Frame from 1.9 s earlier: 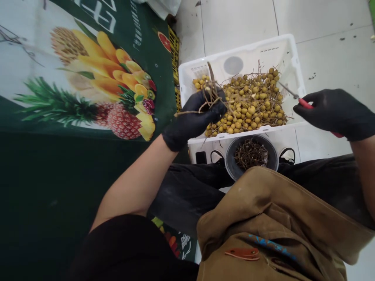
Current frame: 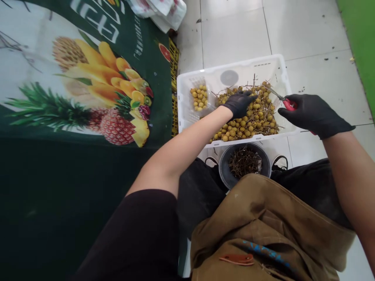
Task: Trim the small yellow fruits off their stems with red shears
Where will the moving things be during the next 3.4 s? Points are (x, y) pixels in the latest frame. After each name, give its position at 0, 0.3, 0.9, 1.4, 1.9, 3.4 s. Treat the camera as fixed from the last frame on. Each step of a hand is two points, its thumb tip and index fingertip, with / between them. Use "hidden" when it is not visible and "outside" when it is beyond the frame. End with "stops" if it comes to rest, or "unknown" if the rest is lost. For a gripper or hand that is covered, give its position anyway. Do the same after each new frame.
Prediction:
red-handled shears: (287, 102) (287, 107) (283, 111) (266, 123) (251, 119) (266, 134)
long curved fruit stem: hidden (245, 99) (234, 84) (233, 82) (245, 83) (171, 70)
left hand: (244, 111)/(254, 101) (237, 106)/(241, 106) (224, 95)/(228, 94) (229, 91)/(232, 97) (247, 89)/(243, 100) (166, 70)/(179, 89)
right hand: (280, 110)/(282, 107) (281, 113)/(283, 110) (281, 119)/(283, 107) (269, 123)/(272, 124) (253, 121)/(254, 119) (260, 142)/(263, 136)

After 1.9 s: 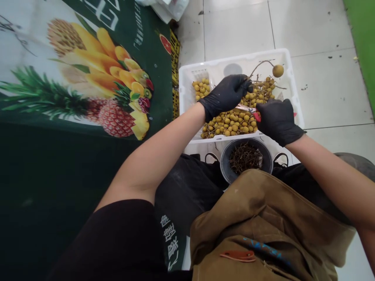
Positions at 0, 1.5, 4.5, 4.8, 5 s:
red-handled shears: (255, 113) (271, 129) (292, 104) (288, 103) (293, 100)
long curved fruit stem: (252, 74) (179, 54) (246, 143) (246, 157) hidden
left hand: (254, 81)/(249, 93) (173, 55)/(187, 75) (257, 137)/(253, 143) (245, 156)/(244, 154) (251, 112)/(248, 88)
right hand: (258, 115)/(259, 113) (265, 136)/(268, 131) (284, 112)/(287, 110) (280, 112)/(286, 115) (284, 107)/(290, 112)

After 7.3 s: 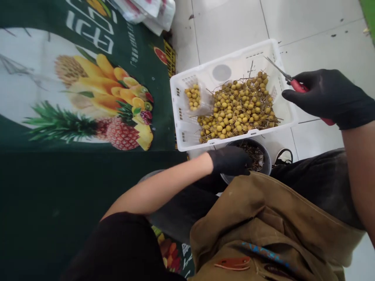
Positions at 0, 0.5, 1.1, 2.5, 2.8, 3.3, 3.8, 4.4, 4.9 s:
red-handled shears: (294, 84) (295, 82) (291, 84) (295, 87) (279, 102) (265, 111) (256, 117) stops
forked fruit stem: hidden hidden (277, 121) (244, 75) (221, 64) (233, 78) (236, 84) (233, 84) (238, 84)
right hand: (285, 94)/(294, 99) (288, 90)/(296, 96) (283, 91)/(288, 99) (284, 97)/(295, 103) (272, 111)/(276, 110) (268, 113)/(270, 112) (261, 119)/(265, 120) (260, 116)/(263, 117) (259, 119)/(262, 119)

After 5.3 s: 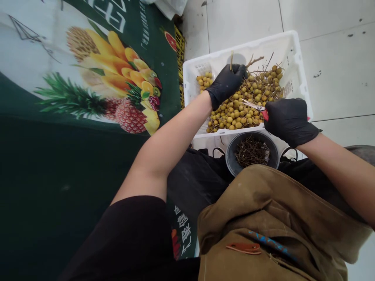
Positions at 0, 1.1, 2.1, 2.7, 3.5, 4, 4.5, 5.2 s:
red-handled shears: (264, 112) (307, 97) (308, 73) (307, 81) (284, 100) (272, 114) (311, 87) (313, 69)
short thick fruit stem: hidden hidden hidden (250, 65) (250, 75) (251, 90) (258, 151) hidden
right hand: (270, 114)/(271, 116) (308, 107)/(311, 107) (303, 81)/(304, 87) (300, 92)/(303, 94) (288, 106)/(285, 103) (276, 119)/(277, 119) (306, 97)/(313, 102) (306, 79)/(308, 87)

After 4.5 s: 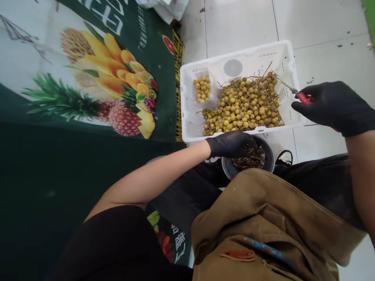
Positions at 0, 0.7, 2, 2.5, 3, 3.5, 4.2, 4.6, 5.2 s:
red-handled shears: (300, 95) (302, 79) (273, 110) (270, 113) (266, 118) (278, 107) (274, 114) (257, 113) (296, 96)
long forked fruit stem: hidden (262, 83) (245, 80) (242, 83) (250, 84) (236, 74) (231, 69) (239, 76) (248, 154)
left hand: (250, 152)/(257, 151) (259, 93)/(260, 93) (249, 98)/(241, 98) (243, 96)/(239, 96) (253, 101)/(246, 100) (244, 81)/(233, 86) (241, 75)/(230, 81) (248, 78)/(236, 87) (242, 161)/(246, 158)
right hand: (296, 104)/(302, 109) (296, 88)/(298, 95) (276, 114)/(273, 112) (276, 115)/(278, 118) (269, 118)/(273, 122) (281, 114)/(280, 113) (274, 118)/(276, 115) (260, 116)/(263, 118) (295, 106)/(301, 110)

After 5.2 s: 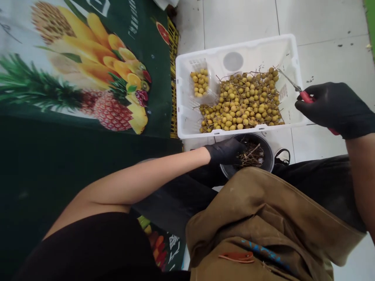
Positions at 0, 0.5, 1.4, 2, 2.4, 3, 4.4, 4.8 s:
red-handled shears: (303, 94) (304, 84) (292, 92) (290, 93) (304, 89) (295, 98) (307, 88) (292, 95)
thin bent fruit stem: hidden hidden hidden (274, 118) (263, 85) (237, 69) hidden hidden
left hand: (242, 159)/(247, 156) (250, 112)/(254, 102) (263, 120)/(264, 124) (267, 124)/(270, 124) (263, 94)/(260, 98) (253, 69)/(242, 79) (250, 102)/(251, 100) (248, 91)/(247, 96)
right hand: (301, 104)/(307, 109) (300, 92)/(303, 99) (287, 100)/(289, 104) (287, 101)/(288, 104) (297, 99)/(300, 103) (290, 111)/(289, 103) (299, 98)/(300, 101) (288, 103)/(289, 105)

